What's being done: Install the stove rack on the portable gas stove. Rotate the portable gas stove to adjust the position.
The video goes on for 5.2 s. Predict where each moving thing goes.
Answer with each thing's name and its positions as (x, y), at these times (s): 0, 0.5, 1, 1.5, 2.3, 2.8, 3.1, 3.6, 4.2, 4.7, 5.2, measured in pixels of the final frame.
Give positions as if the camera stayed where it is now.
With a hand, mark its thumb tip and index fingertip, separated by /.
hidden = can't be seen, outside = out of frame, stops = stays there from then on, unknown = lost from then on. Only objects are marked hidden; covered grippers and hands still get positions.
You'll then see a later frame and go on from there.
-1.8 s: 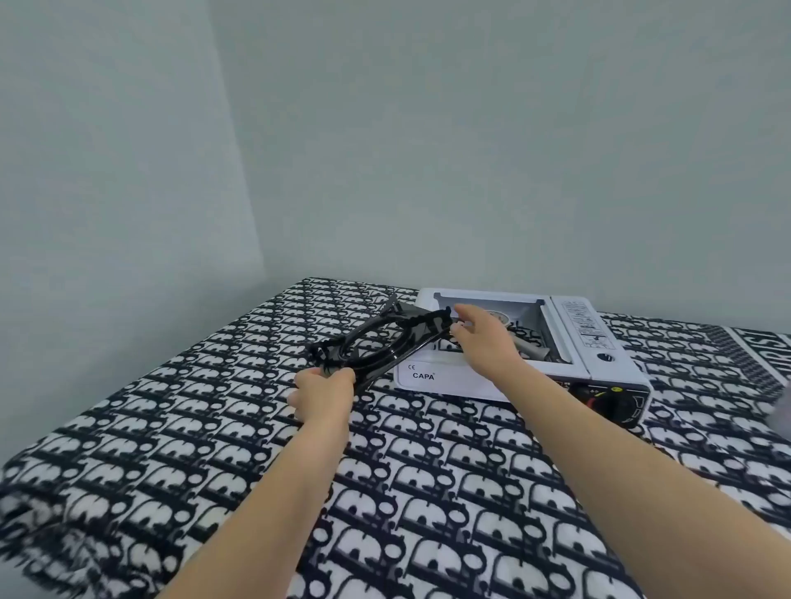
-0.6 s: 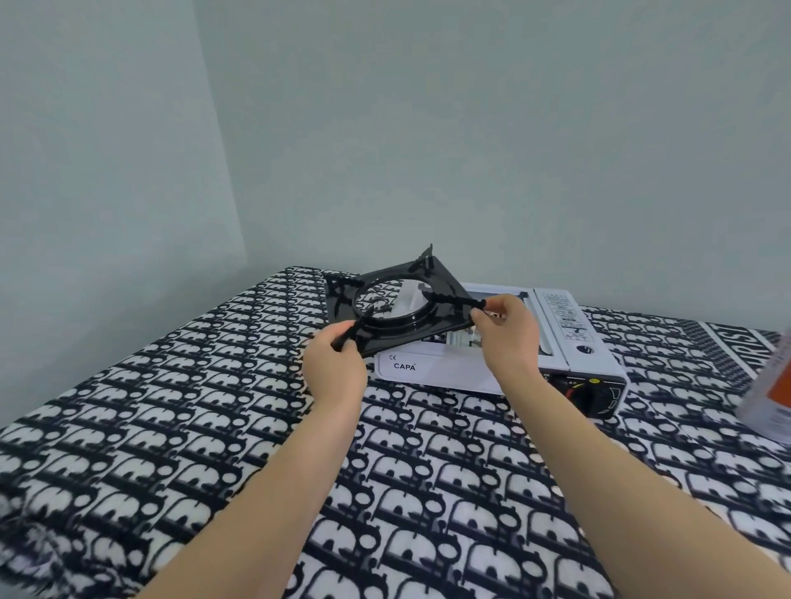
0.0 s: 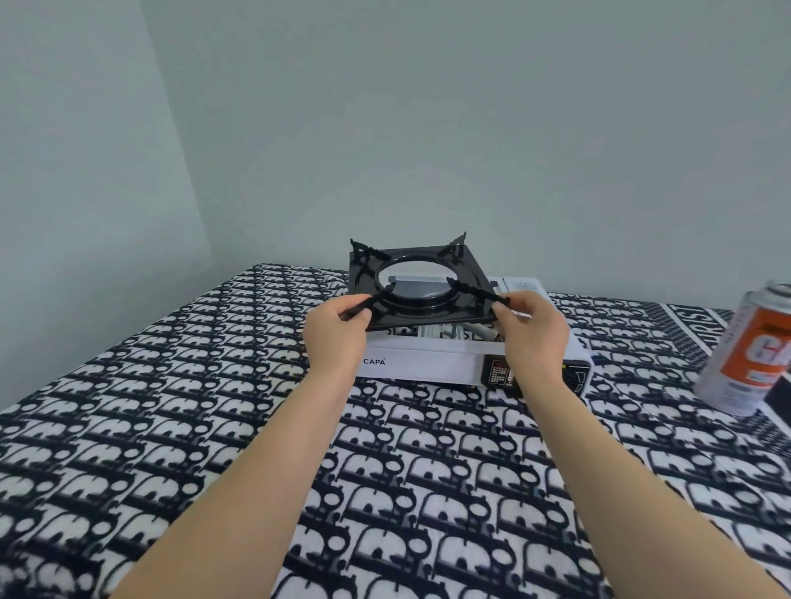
black stove rack: (418, 285) (442, 294) (443, 304) (443, 303) (444, 305) (445, 305) (445, 305) (445, 304) (442, 297) stops
white portable gas stove: (465, 338) (465, 338) (465, 338) (465, 338) (465, 338) (465, 338) (465, 338) (463, 328) stops
white stove side cover: (529, 288) (529, 288) (529, 288) (529, 288) (529, 288) (529, 288) (529, 288) (588, 307) (571, 311) (547, 319) (539, 327)
left hand: (363, 312)/(369, 292) (384, 309)/(388, 295) (384, 318)/(388, 305) (384, 314)/(389, 303) (384, 315)/(390, 304) (383, 319)/(336, 353) (444, 328)/(429, 357) (466, 338)/(456, 351) (434, 328)/(427, 341) (408, 321)/(407, 332) (398, 319)/(416, 327)
right hand: (500, 303)/(498, 299) (519, 316)/(515, 317) (517, 323)/(515, 325) (515, 320)/(515, 322) (513, 324)/(515, 325) (555, 328)/(579, 318) (579, 346)/(593, 350) (570, 352)/(571, 379) (522, 359)/(543, 391) (491, 392)/(501, 402) (466, 411)/(478, 406)

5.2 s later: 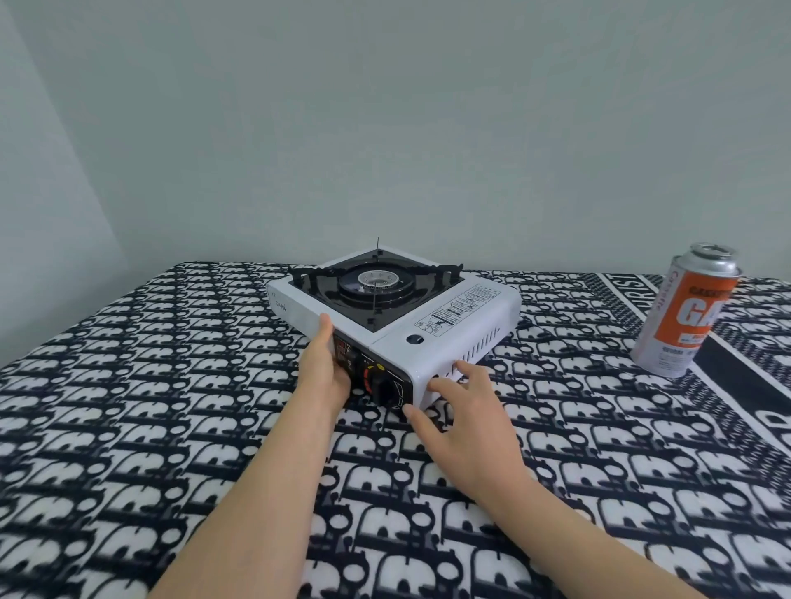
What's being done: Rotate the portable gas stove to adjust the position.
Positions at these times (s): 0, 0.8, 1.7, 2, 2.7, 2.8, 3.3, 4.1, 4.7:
black stove rack: (377, 284) (376, 284) (387, 277) (408, 279) (420, 281) stops
white portable gas stove: (395, 315) (392, 318) (403, 315) (423, 318) (429, 319) stops
white stove side cover: (457, 319) (458, 319) (447, 319) (458, 324) (444, 333) (444, 333) (450, 331) (452, 334) (450, 347)
left hand: (333, 313)/(355, 320) (382, 337)/(358, 354) (357, 327)/(356, 330) (365, 329)/(366, 330) (335, 318)/(358, 324) (337, 314)/(356, 319) (356, 314)/(367, 328) (353, 319)/(363, 313) (353, 327)/(328, 314)
right hand: (408, 408)/(422, 401) (506, 291)/(529, 302) (503, 310)/(526, 313) (520, 320)/(548, 326) (506, 339)/(544, 350) (507, 338)/(550, 339) (366, 373)/(377, 335) (362, 376)/(375, 338) (521, 335)/(550, 310)

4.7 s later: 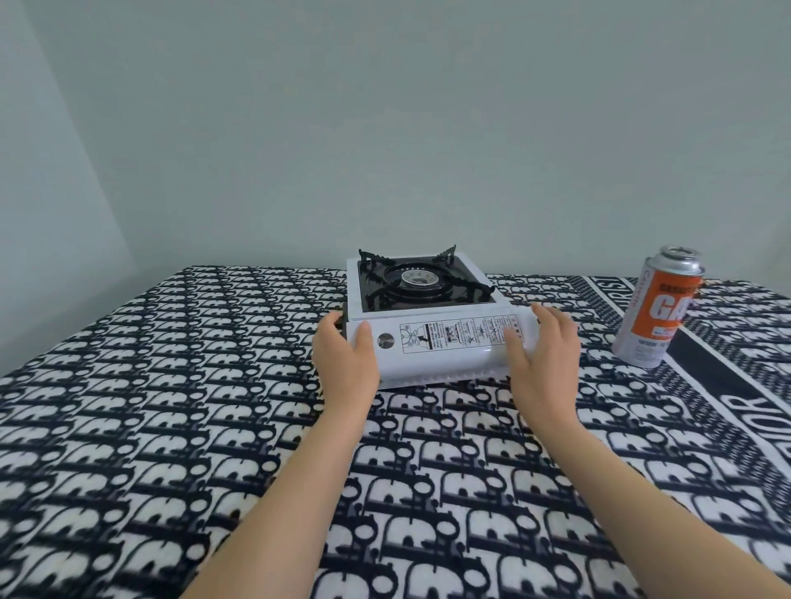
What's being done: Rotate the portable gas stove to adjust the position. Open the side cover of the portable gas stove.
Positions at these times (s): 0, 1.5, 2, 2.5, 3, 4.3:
white stove side cover: (447, 337) (439, 374) (441, 391) (448, 398) (441, 393) (441, 393)
orange and white gas canister: (659, 308) (659, 308) (659, 308) (659, 308) (659, 308) (639, 297)
left hand: (360, 321)/(336, 310) (356, 340)/(333, 343) (352, 367)/(324, 350) (347, 346)/(313, 321) (505, 305)/(502, 268) (646, 318)/(651, 302)
right hand: (510, 327)/(536, 305) (530, 336)/(532, 377) (534, 361)/(528, 354) (545, 355)/(545, 343) (611, 319)/(648, 303) (627, 320)/(656, 290)

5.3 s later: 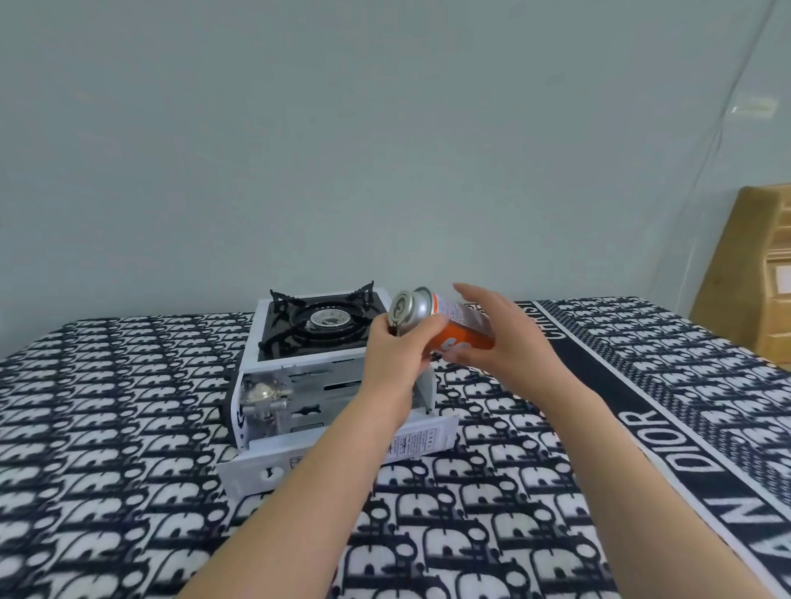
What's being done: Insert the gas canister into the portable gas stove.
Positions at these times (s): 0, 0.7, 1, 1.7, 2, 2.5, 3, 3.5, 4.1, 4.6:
orange and white gas canister: (451, 324) (374, 335) (364, 353) (347, 374) (342, 379) (340, 385) (336, 393) (330, 397) stops
left hand: (447, 319)/(421, 315) (306, 379)/(294, 344) (279, 378)/(288, 372) (277, 377)/(282, 374) (274, 381)/(279, 378) (274, 380)/(277, 378) (277, 380)/(283, 376) (268, 377)/(288, 374) (255, 381)/(286, 379) (255, 381)/(286, 379)
right hand: (442, 356)/(454, 285) (366, 365)/(364, 305) (357, 380)/(349, 322) (354, 394)/(330, 349) (349, 398)/(322, 356) (340, 411)/(322, 359) (334, 419)/(326, 369) (339, 382)/(338, 367) (357, 381)/(340, 363) (358, 383)/(341, 358)

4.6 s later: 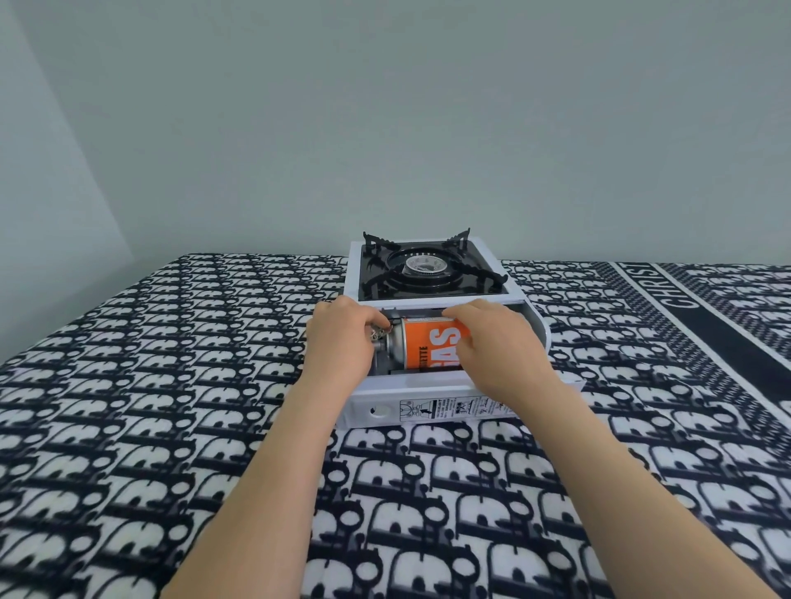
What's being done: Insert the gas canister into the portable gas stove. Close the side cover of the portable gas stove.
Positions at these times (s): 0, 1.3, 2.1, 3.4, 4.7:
white stove side cover: (455, 405) (455, 405) (455, 405) (451, 354) (443, 322)
left hand: (359, 319)/(387, 321) (355, 321)/(386, 320) (375, 311)/(376, 292) (399, 310)/(398, 305) (426, 355)/(395, 299)
right hand: (466, 332)/(446, 305) (467, 334)/(444, 310) (446, 330)/(439, 310) (444, 335)/(450, 318) (436, 353)/(455, 313)

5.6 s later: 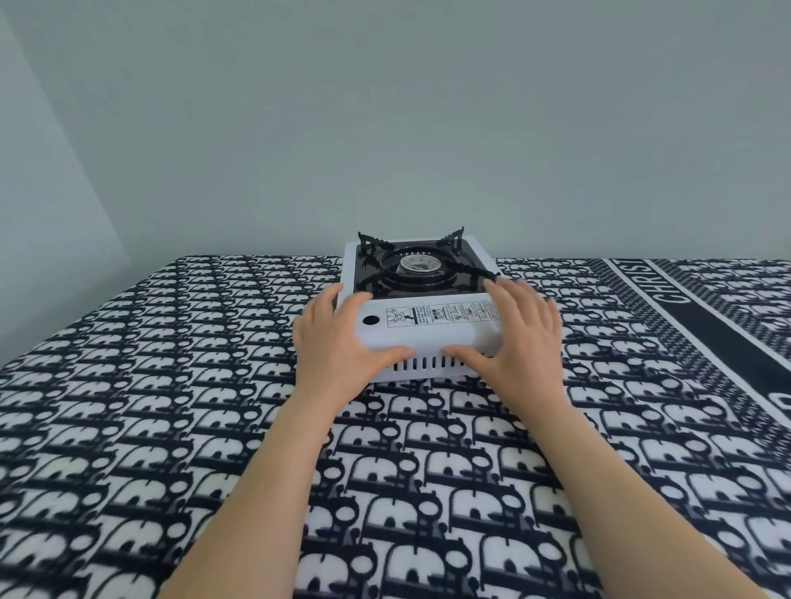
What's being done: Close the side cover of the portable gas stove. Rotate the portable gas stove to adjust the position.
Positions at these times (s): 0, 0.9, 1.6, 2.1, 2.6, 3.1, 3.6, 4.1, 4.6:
white stove side cover: (438, 320) (437, 319) (438, 319) (440, 318) (457, 318) (487, 313) (493, 311) (492, 309) (491, 304)
left hand: (414, 348)/(368, 296) (402, 345)/(329, 282) (402, 344)/(320, 299) (403, 339)/(326, 330) (407, 334)/(347, 342) (416, 338)/(405, 355) (409, 327)/(381, 351) (358, 312)/(358, 332) (376, 316)/(377, 324)
right hand: (446, 344)/(489, 282) (466, 343)/(542, 278) (469, 334)/(545, 301) (458, 344)/(516, 351) (444, 343)/(508, 344) (481, 322)/(507, 331) (500, 321)/(525, 325) (450, 338)/(499, 341) (465, 334)/(504, 333)

